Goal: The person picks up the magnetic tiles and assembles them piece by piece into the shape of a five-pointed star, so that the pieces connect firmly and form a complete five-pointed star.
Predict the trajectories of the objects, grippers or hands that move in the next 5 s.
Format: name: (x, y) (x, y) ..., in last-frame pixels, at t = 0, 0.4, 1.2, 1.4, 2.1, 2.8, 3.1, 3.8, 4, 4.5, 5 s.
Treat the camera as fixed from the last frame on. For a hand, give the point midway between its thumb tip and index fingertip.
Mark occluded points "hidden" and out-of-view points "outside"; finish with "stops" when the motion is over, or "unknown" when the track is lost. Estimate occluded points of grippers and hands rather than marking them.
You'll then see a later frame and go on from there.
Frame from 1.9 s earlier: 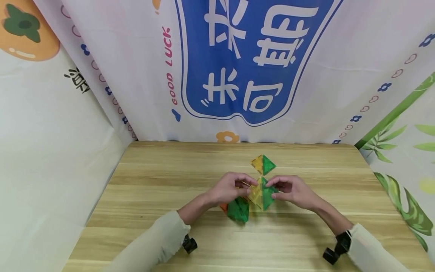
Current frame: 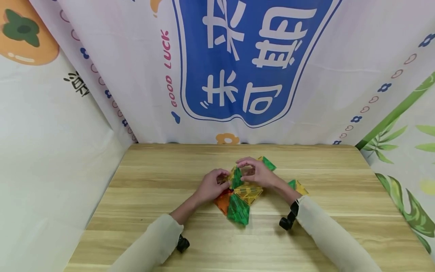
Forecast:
yellow-green magnetic tile pair: (235, 178) (235, 179) (248, 190) (250, 193) stops
yellow-green magnetic tile pair: (266, 163) (266, 163) (266, 163) (266, 163) (263, 167) (253, 166) (250, 166) (245, 166) (243, 166) (238, 172) (238, 175)
left hand: (226, 179) (230, 186) (226, 188) (227, 189) (234, 166) (241, 164) (238, 163) (233, 164) (232, 163) (227, 167) (228, 170)
right hand: (233, 173) (231, 176) (250, 188) (252, 191) (262, 167) (249, 168) (245, 169) (241, 166) (240, 166) (235, 171) (237, 173)

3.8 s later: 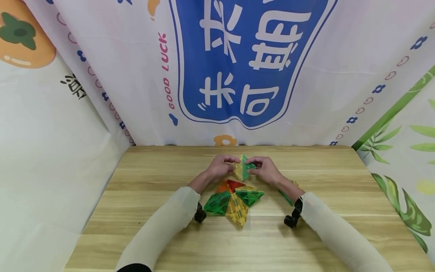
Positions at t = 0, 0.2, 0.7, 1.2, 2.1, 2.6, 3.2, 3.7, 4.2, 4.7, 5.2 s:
yellow-green magnetic tile pair: (249, 196) (249, 196) (249, 196) (249, 196) (249, 196) (247, 201) (244, 202) (245, 205) stops
yellow-green magnetic tile pair: (243, 168) (241, 168) (236, 173) (236, 176) (237, 178) (242, 181) stops
multicolored magnetic tile star base: (228, 200) (228, 200) (228, 200) (228, 200) (229, 200) (226, 198) (225, 195) (221, 194) stops
left hand: (231, 165) (230, 165) (225, 169) (226, 171) (219, 193) (213, 193) (221, 182) (261, 185) (273, 189) stops
right hand: (239, 168) (238, 168) (234, 173) (235, 175) (233, 175) (240, 178) (252, 178) (282, 183) (289, 192) (284, 193) (282, 196)

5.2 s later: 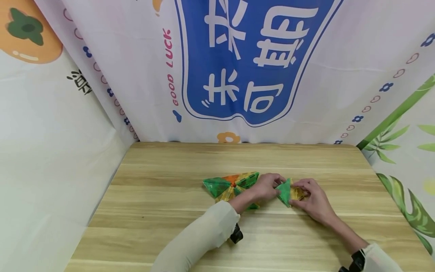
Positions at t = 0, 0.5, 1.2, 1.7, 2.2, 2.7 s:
yellow-green magnetic tile pair: (290, 193) (286, 192) (254, 175) (234, 167) (231, 169) (230, 172)
left hand: (277, 188) (274, 188) (245, 172) (223, 164) (219, 165) (219, 171)
right hand: (285, 194) (283, 192) (254, 173) (233, 165) (228, 166) (229, 170)

